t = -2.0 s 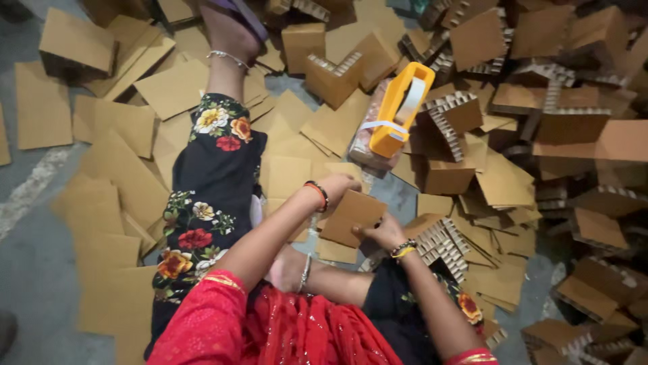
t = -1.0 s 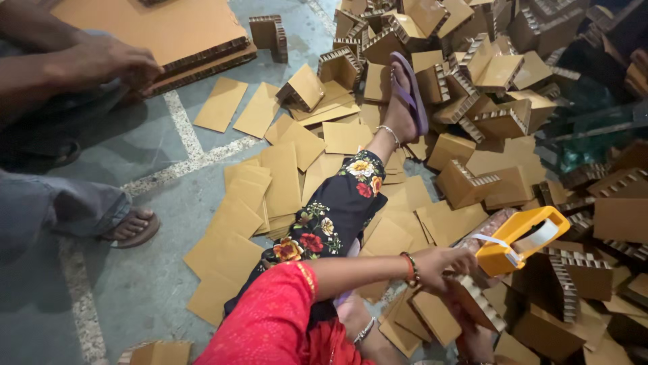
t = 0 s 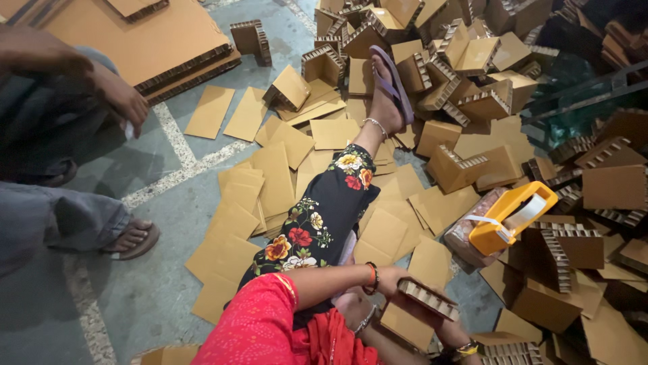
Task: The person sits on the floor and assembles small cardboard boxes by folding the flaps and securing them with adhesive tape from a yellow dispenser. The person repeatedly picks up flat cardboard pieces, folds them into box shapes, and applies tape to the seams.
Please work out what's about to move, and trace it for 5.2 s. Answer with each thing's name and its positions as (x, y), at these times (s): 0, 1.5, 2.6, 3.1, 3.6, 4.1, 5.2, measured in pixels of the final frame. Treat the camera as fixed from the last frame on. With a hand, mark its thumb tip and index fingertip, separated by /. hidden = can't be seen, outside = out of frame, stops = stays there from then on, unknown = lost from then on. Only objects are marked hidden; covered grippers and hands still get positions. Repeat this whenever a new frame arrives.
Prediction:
honeycomb cardboard corner piece with tan cover: (417, 311) (441, 280) (474, 268) (457, 269) (448, 243) (448, 274) (466, 275)
left hand: (400, 303)/(419, 290) (441, 261)/(452, 265) (462, 259)/(472, 258) (444, 271)/(457, 275) (432, 249)/(419, 228) (443, 263)/(454, 254) (465, 256)/(475, 256)
right hand: (424, 301)/(423, 287) (520, 238)/(516, 245) (496, 257)/(500, 261) (470, 269)/(472, 257) (451, 277)/(472, 264) (499, 263)/(501, 258) (484, 274)/(498, 274)

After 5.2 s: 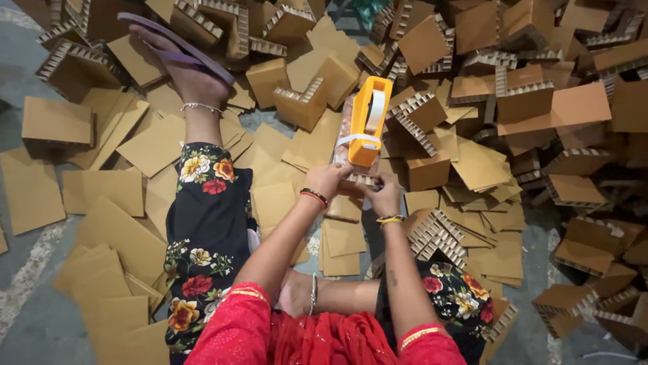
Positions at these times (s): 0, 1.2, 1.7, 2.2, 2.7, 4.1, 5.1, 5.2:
honeycomb cardboard corner piece with tan cover: (352, 193) (336, 193) (347, 191) (355, 185) (355, 184) hidden (266, 129) (266, 129)
brown honeycomb cardboard corner piece: hidden hidden hidden hidden hidden (417, 239) (394, 197) (380, 191)
left hand: (343, 178)/(349, 173) (336, 203)/(346, 181) (336, 191)/(348, 177) (347, 167)/(345, 167) (351, 159)/(344, 167) (289, 159)/(289, 151) (337, 207)/(333, 176) (335, 200)/(333, 175)
right hand: (363, 182)/(373, 174) (349, 205)/(350, 188) (370, 128)/(375, 134) (355, 186)/(359, 201) (357, 161)/(364, 157) (413, 240)/(413, 206) (425, 193)/(419, 184) (405, 195)/(392, 189)

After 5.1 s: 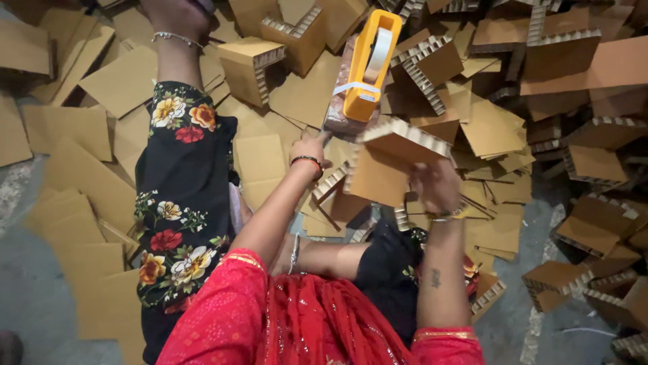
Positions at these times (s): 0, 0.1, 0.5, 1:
brown honeycomb cardboard corner piece: (393, 162) (378, 154) (293, 157) (249, 151)
left hand: (330, 167)/(328, 133) (328, 159)/(328, 131) (339, 176)/(338, 163) (331, 197)/(331, 177)
right hand: (429, 160)/(423, 150) (405, 160)/(392, 153) (327, 188)/(328, 165) (364, 212)/(363, 206)

